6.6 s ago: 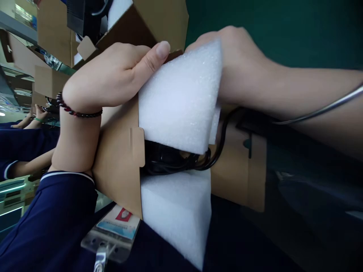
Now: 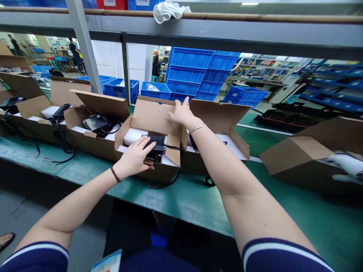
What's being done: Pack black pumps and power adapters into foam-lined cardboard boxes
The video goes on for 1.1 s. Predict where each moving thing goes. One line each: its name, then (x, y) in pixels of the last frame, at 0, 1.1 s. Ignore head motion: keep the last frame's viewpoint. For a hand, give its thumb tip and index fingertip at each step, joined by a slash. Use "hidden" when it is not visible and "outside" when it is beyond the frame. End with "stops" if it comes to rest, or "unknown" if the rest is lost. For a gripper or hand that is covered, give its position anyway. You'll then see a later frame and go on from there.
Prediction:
left hand: (151, 167)/(154, 144) (157, 152)/(164, 134)
right hand: (169, 114)/(177, 102) (175, 164)/(175, 165)

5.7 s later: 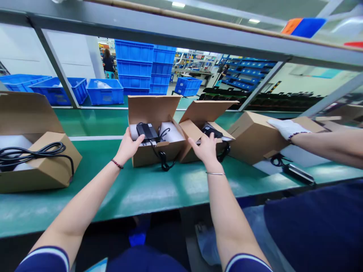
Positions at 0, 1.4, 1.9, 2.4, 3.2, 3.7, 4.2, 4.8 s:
cardboard box with foam lining: hidden (113, 144) (113, 144) (107, 142) (95, 136) stops
cardboard box with foam lining: (205, 134) (165, 146) (159, 143) (154, 141) (163, 156) (173, 158) (190, 165) (190, 163)
black power adapter with cable: (212, 132) (184, 159) hidden hidden (168, 157) (171, 158) (187, 164) (176, 173)
white foam sheet: hidden (158, 150) hidden hidden (148, 151) (147, 151) (166, 140) hidden
right hand: (190, 139)/(197, 137) (141, 180)/(144, 174) unknown

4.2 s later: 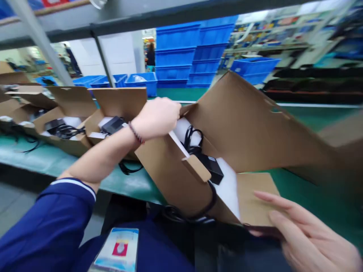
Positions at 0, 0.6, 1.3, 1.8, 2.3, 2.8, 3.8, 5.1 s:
cardboard box with foam lining: (199, 166) (212, 168) (167, 169) (165, 177) (172, 175) (169, 176) (188, 177) (188, 177)
black power adapter with cable: (209, 168) (194, 175) (181, 181) (182, 185) (183, 187) (221, 208) stops
white foam sheet: (183, 134) hidden hidden (185, 158) (178, 159) (205, 160) (226, 156) (243, 151)
black slotted pump cap: hidden hidden (254, 191) (254, 191) (254, 191) (254, 191) (228, 148) (204, 154)
left hand: (176, 118)/(170, 118) (223, 131)/(220, 129) (206, 145)/(198, 145) (196, 139)/(204, 137) (212, 139)/(200, 147) (211, 139)/(198, 144) (222, 168)/(236, 146) (252, 144)/(235, 145)
right hand: (268, 205)/(255, 195) (266, 221)/(241, 199) (196, 156)/(192, 157) (188, 161)/(188, 154) (172, 160)/(173, 158) (205, 172)/(200, 167) (229, 141)/(227, 141) (205, 151)/(207, 149)

